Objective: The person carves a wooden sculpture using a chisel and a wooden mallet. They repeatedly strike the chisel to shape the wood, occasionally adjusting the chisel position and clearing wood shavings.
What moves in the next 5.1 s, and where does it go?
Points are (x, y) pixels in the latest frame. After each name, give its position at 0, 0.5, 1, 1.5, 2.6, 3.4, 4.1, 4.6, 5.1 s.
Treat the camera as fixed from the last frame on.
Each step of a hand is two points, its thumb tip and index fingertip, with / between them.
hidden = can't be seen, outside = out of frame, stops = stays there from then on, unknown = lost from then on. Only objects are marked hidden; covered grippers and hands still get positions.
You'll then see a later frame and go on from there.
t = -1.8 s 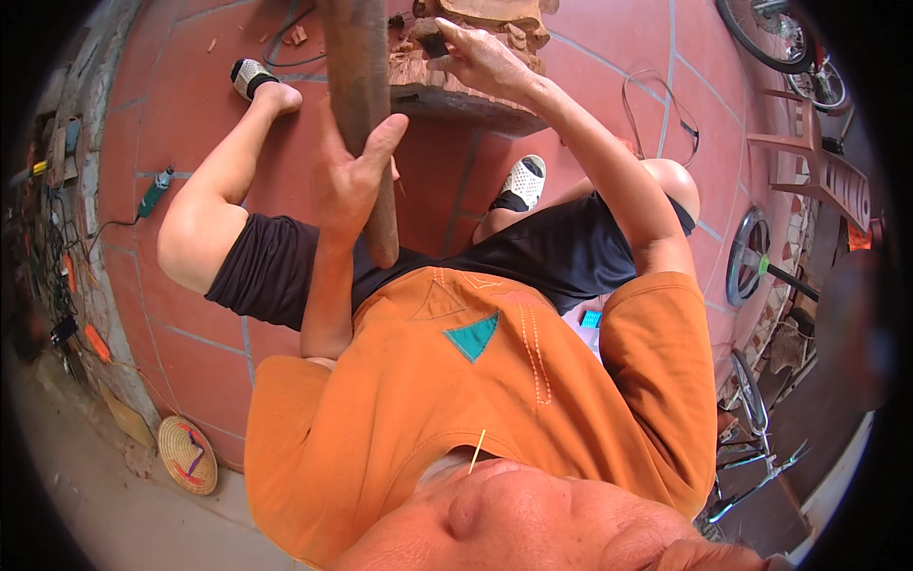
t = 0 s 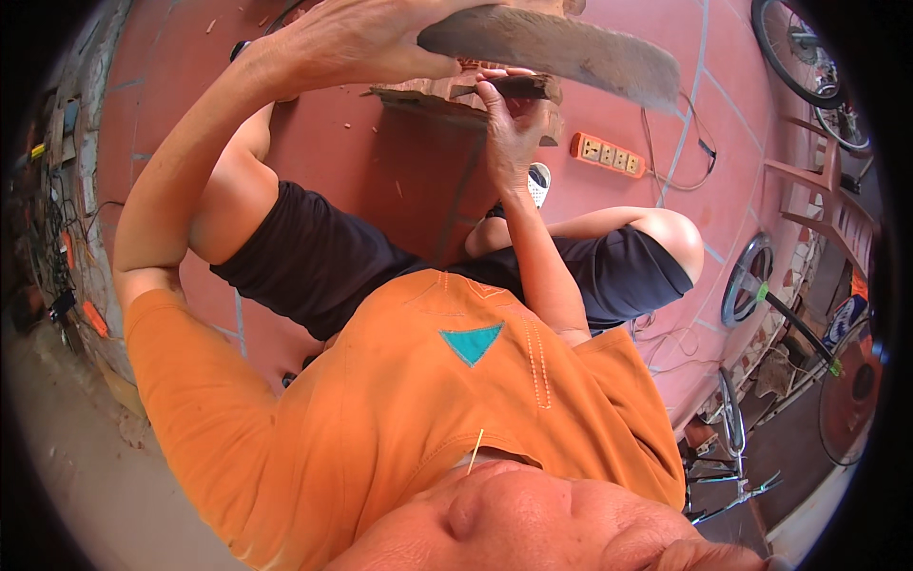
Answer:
long wooden mallet: (478, 34) (493, 58) (439, 18) (466, 45) (456, 17) (441, 29) outside outside outside
dark-handled chisel: (511, 89) (511, 98) (523, 84) (512, 83) (519, 76) (514, 77) (514, 66) (497, 57) (500, 57)
left hand: (458, 67)/(495, 5) (463, 82)/(497, 38) (416, 46)/outside (466, 79)/(475, 17) (446, 58)/outside (439, 59)/(459, 11) (400, 25)/outside (436, 36)/outside (464, 54)/outside
right hand: (482, 84)/(501, 73) (483, 81)/(496, 69) (506, 72)/(519, 66) (491, 69)/(505, 59) (496, 67)/(511, 60) (504, 64)/(514, 56) (498, 56)/(510, 50) (468, 54)/(485, 44) (469, 54)/(487, 42)

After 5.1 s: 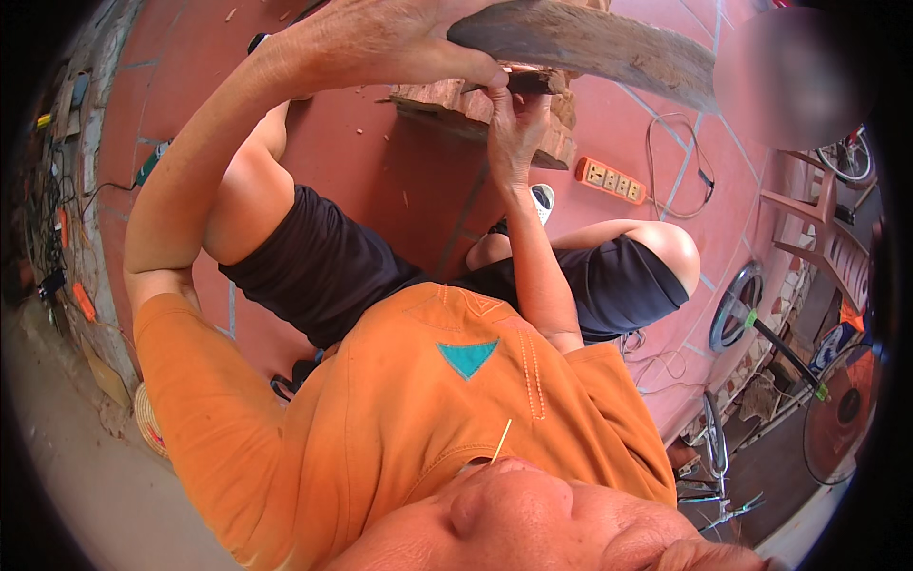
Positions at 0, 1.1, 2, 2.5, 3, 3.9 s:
long wooden mallet: (506, 29) (517, 31) (557, 44) (535, 38) (519, 43) (460, 61)
left hand: (502, 84)/outside (509, 78)/outside (538, 87)/(610, 13) (519, 77)/(580, 0) (505, 93)/outside (463, 93)/(521, 37)

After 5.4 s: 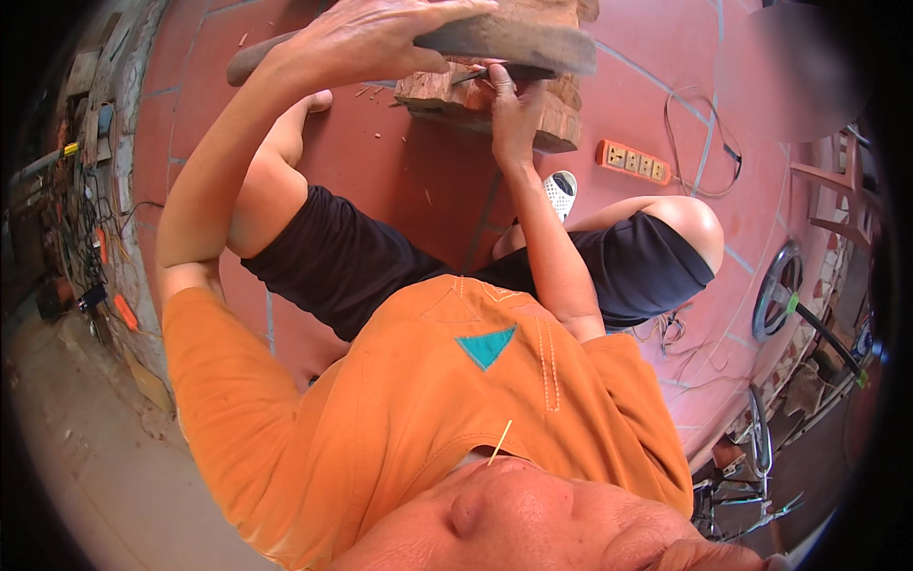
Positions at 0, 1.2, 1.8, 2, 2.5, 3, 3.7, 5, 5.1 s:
long wooden mallet: (442, 37) (443, 46) (474, 10) (480, 11) (477, 30) (487, 26) (435, 38) (500, 87) (499, 85)
toothpick: (499, 443) (499, 443) (499, 443) (499, 443) (499, 443) (499, 443) (499, 443) (499, 443) (481, 526)
left hand: (434, 64)/outside (453, 79)/(494, 4) (465, 46)/outside (475, 50)/outside (483, 75)/outside (481, 73)/outside (436, 65)/outside (493, 512)/(505, 482) (485, 544)/(494, 516)
right hand: (499, 64)/(509, 59) (476, 69)/(492, 59) (486, 67)/(500, 57) (485, 68)/(500, 58) (484, 68)/(500, 55) (484, 66)/(498, 57) (480, 66)/(495, 57) (537, 60)/(549, 47) (537, 57)/(548, 47)

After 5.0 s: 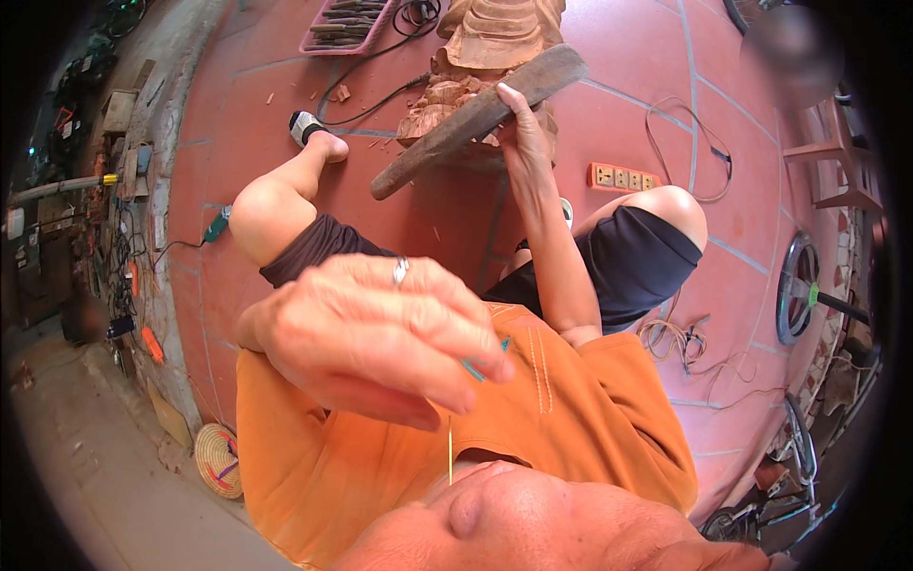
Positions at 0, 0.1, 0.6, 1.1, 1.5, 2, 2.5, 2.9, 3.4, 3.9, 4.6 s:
long wooden mallet: (478, 117) (477, 116) (491, 94) (511, 101) (519, 104) (529, 109) (539, 112) (539, 114) (512, 116) (407, 165) (414, 168)
dark-handled chisel: hidden hidden (509, 111) (528, 122) (537, 126) (543, 131) (551, 134) (550, 136) (546, 119) (522, 83) (458, 86)
toothpick: (451, 454) (453, 477) (451, 509) (436, 510) (423, 502) (422, 499) (421, 495) (461, 455) stops
left hand: (440, 417)/(454, 384) (440, 477)/(454, 448) (442, 505)/(462, 520) (424, 511)/(452, 513) (409, 480)/(434, 483) (396, 470)/(408, 464) (408, 437)/(435, 433) (441, 344)/(477, 325) (490, 179)/(477, 120) (434, 191)/(419, 177) (439, 192)/(425, 182)
right hand: (501, 88)/(514, 78) (502, 85)/(514, 78) (533, 68)/(540, 67) (562, 82)/(567, 83) (571, 87)/(575, 90) (579, 92)/(582, 96) (587, 97)/(594, 104) (586, 100)/(594, 104) (489, 117)/(525, 96) (505, 71)/(507, 67) (448, 106)/(453, 77)

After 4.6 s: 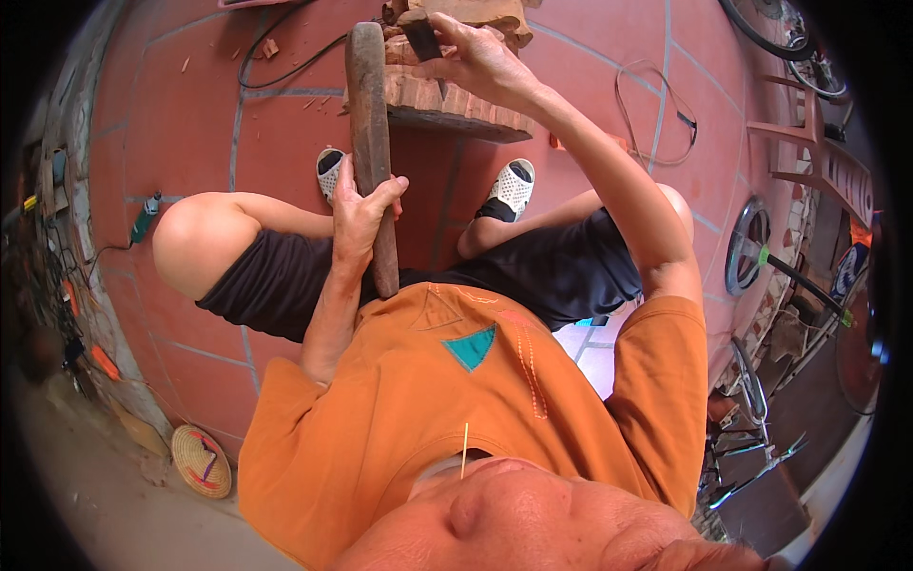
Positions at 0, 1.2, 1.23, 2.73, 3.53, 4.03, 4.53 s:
long wooden mallet: (371, 147) (360, 131) (360, 133) (340, 130) (318, 127) (259, 160) (303, 142)
dark-handled chisel: (425, 44) (415, 57) (417, 57) (450, 44) (420, 63) stops
left hand: (404, 176)/(385, 163) (384, 167)/(361, 146) (385, 171)/(365, 149) (375, 155)/(358, 132) (361, 161)/(334, 129) (312, 179)/(268, 122) (346, 171)/(319, 144)
right hand: (413, 69)/(419, 32) (409, 84)/(403, 40) (409, 85)/(404, 41) (435, 69)/(442, 37) (420, 94)/(422, 46) stops

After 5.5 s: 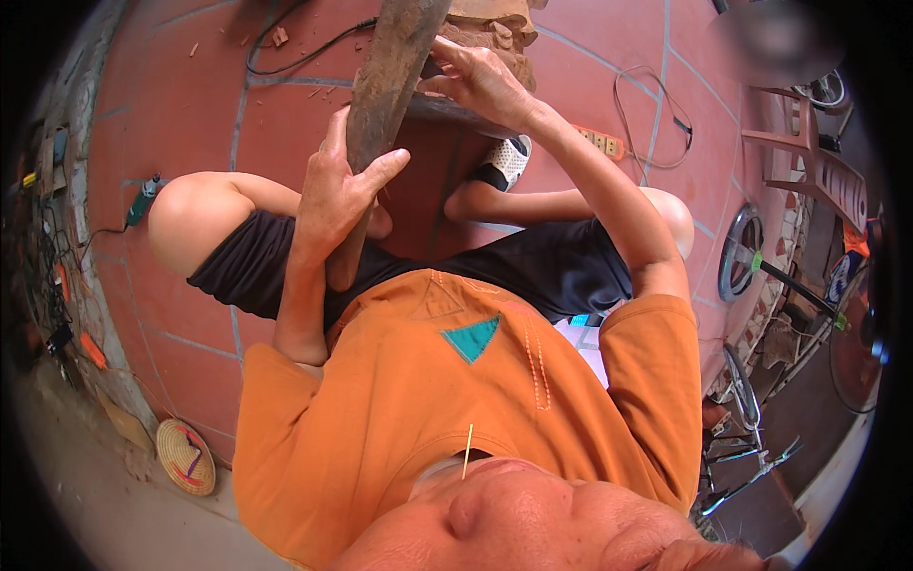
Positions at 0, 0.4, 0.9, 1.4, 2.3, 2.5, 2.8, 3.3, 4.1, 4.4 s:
long wooden mallet: (375, 121) (370, 117) (362, 124) (365, 121) (300, 130) (357, 123) (280, 123) (327, 114) stops
dark-handled chisel: (429, 66) (420, 64) (418, 61) (416, 60) (412, 59) (415, 59) (408, 57) (396, 56) (408, 41) (410, 40)
left hand: (400, 147)/(376, 114) (390, 134)/(370, 113) (376, 144)/(360, 117) (381, 144)/(368, 132) (331, 128)/(316, 104) (375, 141)/(362, 129) (327, 129)/(322, 111) (357, 128)/(348, 125) stops
right hand: (419, 87)/(413, 43) (415, 86)/(409, 45) (416, 85)/(410, 41) (415, 83)/(410, 40) (415, 84)/(409, 41) (415, 83)/(409, 42) (413, 82)/(406, 42) (401, 83)/(391, 48) (410, 67)/(402, 35) (410, 67)/(407, 33)

